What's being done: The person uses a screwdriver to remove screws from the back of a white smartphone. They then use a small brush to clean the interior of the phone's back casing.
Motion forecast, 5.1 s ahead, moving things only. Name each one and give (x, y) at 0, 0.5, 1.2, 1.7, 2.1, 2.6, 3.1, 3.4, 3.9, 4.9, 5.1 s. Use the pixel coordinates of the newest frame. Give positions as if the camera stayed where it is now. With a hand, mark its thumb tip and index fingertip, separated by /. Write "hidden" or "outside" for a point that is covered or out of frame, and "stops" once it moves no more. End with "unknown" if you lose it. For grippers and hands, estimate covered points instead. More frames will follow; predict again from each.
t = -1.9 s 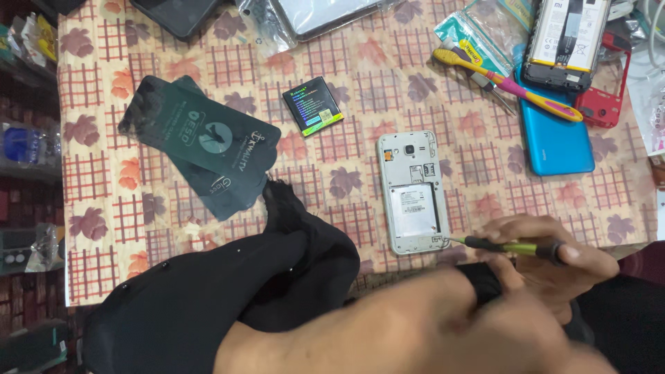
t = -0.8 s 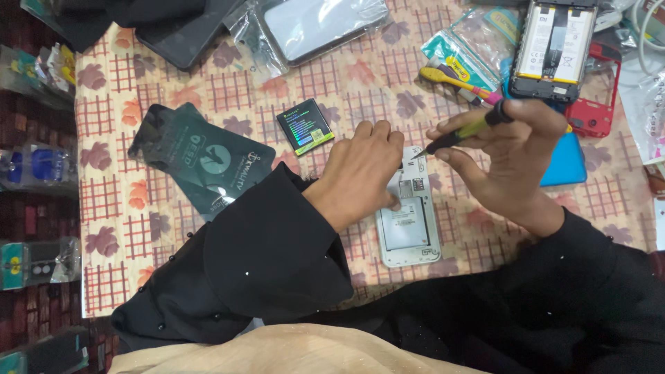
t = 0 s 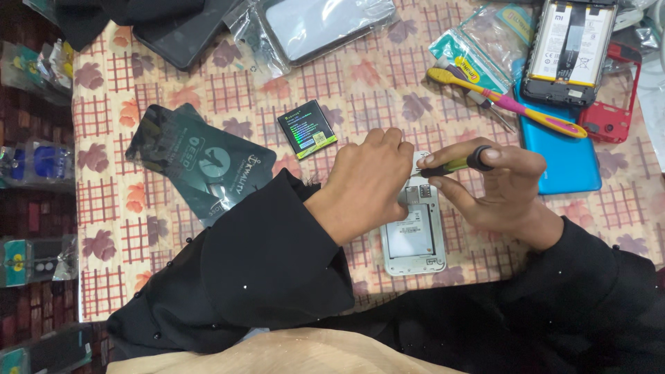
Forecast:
black and green screwdriver: (453, 166) (453, 170) (452, 172) (449, 170) (450, 167) (471, 127) (439, 116) (439, 116) (439, 116) (456, 130) (454, 132)
left hand: (396, 208)/(396, 164) (395, 208)/(394, 163) (394, 209)/(394, 161) (393, 209)/(395, 158) (395, 215)/(393, 154) (394, 221)/(389, 156) (404, 215)/(394, 156) stops
right hand: (435, 179)/(483, 151) (436, 179)/(485, 150) (436, 182)/(483, 161) (436, 176)/(482, 154) (432, 179)/(478, 149) (470, 139)/(464, 82) (413, 197)/(406, 146) (412, 198)/(412, 155) (428, 171)/(430, 142) (451, 141)/(493, 96) (447, 145)/(485, 103)

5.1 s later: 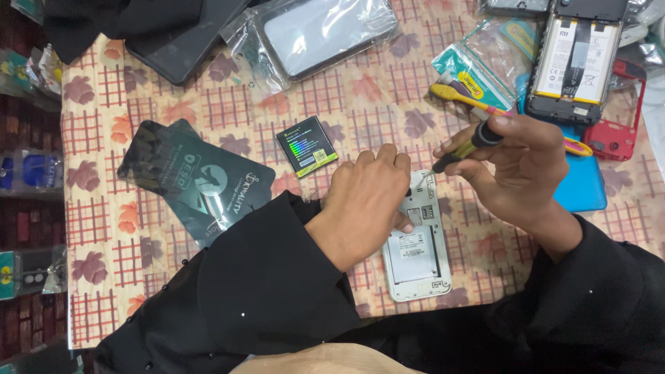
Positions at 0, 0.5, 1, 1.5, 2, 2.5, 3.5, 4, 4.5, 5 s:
black and green screwdriver: (462, 152) (464, 156) (471, 151) (477, 156) (489, 153) (452, 149) (454, 179) (460, 173) (455, 189) (456, 192)
left hand: (404, 233)/(392, 177) (404, 233)/(393, 178) (405, 232)/(393, 176) (401, 226)/(391, 183) (404, 229)/(391, 173) (402, 211)/(385, 171) (398, 219)/(394, 166) (396, 223)/(388, 190) stops
right hand: (454, 163)/(495, 123) (457, 170)/(500, 127) (447, 168)/(499, 130) (453, 172)/(507, 139) (457, 167)/(518, 126) (425, 202)/(420, 157) (458, 186)/(440, 151) (471, 174)/(502, 144) (461, 183)/(496, 166) (462, 189)/(497, 172)

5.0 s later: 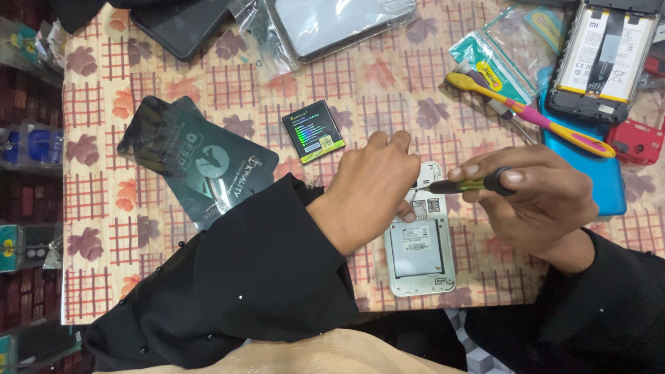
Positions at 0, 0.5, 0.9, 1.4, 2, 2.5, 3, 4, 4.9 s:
white smartphone with exposed back: (419, 229) (419, 229) (418, 230) (419, 231) (417, 230) (413, 230) (419, 235) (404, 180) (399, 175)
black and green screwdriver: (468, 185) (461, 182) (452, 183) (456, 187) (458, 184) (457, 186) (461, 195) (477, 230) (471, 225)
left hand: (402, 217)/(396, 181) (402, 218)/(397, 183) (401, 218)/(400, 182) (403, 220)/(399, 181) (402, 219)/(398, 181) (390, 225)/(404, 173) (392, 232)/(399, 164) (389, 226)/(400, 136) (395, 231)/(395, 228)
right hand: (473, 183)/(513, 166) (458, 195)/(504, 162) (437, 207)/(476, 175) (441, 198)/(489, 172) (441, 199)/(490, 168) (445, 200)/(495, 178) (436, 201)/(489, 178) (448, 247)/(496, 220) (444, 245)/(482, 211)

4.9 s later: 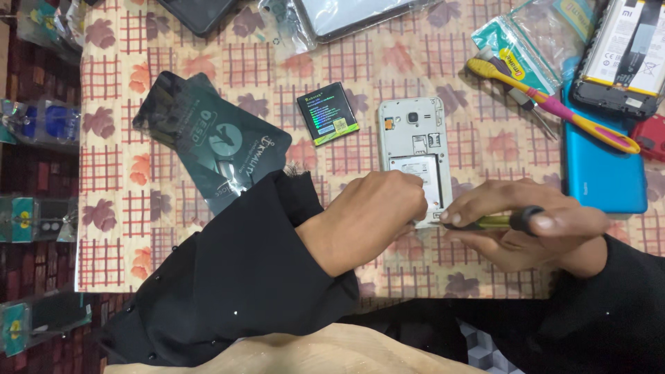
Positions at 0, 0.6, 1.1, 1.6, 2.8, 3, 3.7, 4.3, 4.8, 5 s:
white smartphone with exposed back: (415, 164) (422, 165) (419, 164) (419, 165) (417, 165) (416, 165) (415, 170) (415, 192) (419, 196) (423, 203)
black and green screwdriver: (488, 222) (469, 230) (471, 234) (460, 236) (457, 233) (488, 229) (559, 165) (507, 127) (474, 102) (474, 102)
left hand: (406, 222)/(406, 219) (400, 228)/(415, 210) (400, 231)/(419, 213) (398, 230)/(419, 211) (400, 228)/(416, 212) (400, 227)/(416, 210) (408, 236)/(417, 211) (422, 264)/(427, 222) (412, 211)/(394, 126) (414, 213)/(398, 132)
right hand: (457, 241)/(503, 210) (469, 253)/(450, 229) (504, 242)/(453, 238) (503, 250)/(457, 233) (498, 254)/(447, 230) (531, 241)/(463, 242) (505, 187)/(608, 166) (489, 135)/(480, 97) (454, 164)/(454, 117) (435, 191)/(443, 127)

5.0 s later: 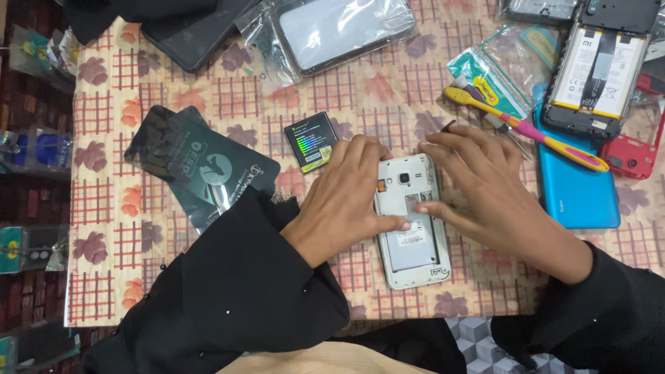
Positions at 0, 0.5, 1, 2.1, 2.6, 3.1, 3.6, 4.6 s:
black and green screwdriver: (449, 127) (449, 127) (471, 145) (453, 201) (455, 214) (460, 217) (457, 214) (466, 217)
right hand: (422, 209)/(426, 150) (432, 207)/(439, 157) (473, 176)/(478, 131) (457, 218)/(488, 182) (458, 239)/(477, 215) (451, 247)/(478, 205) (460, 239)/(482, 207) (455, 237)/(479, 211)

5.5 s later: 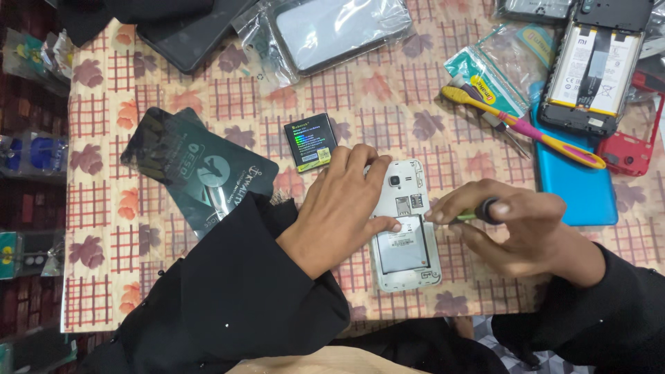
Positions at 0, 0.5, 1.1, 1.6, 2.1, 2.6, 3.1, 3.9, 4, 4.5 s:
white smartphone with exposed back: (402, 224) (404, 226) (405, 225) (404, 231) (407, 235) stops
black and green screwdriver: (464, 217) (461, 224) (462, 225) (466, 220) (454, 184) (441, 148) stops
left hand: (394, 234)/(384, 159) (397, 235)/(386, 161) (395, 235)/(386, 160) (395, 240)/(387, 165) (399, 238)/(392, 168) (407, 223)/(399, 174) (407, 228)/(390, 178) (407, 226)/(392, 175) (407, 225)/(393, 175) (396, 207)/(382, 184)
right hand: (446, 239)/(478, 210) (449, 243)/(475, 214) (449, 249)/(474, 223) (459, 237)/(487, 207) (475, 160)/(460, 117) (422, 214)/(420, 170) (418, 213)/(420, 171) stops

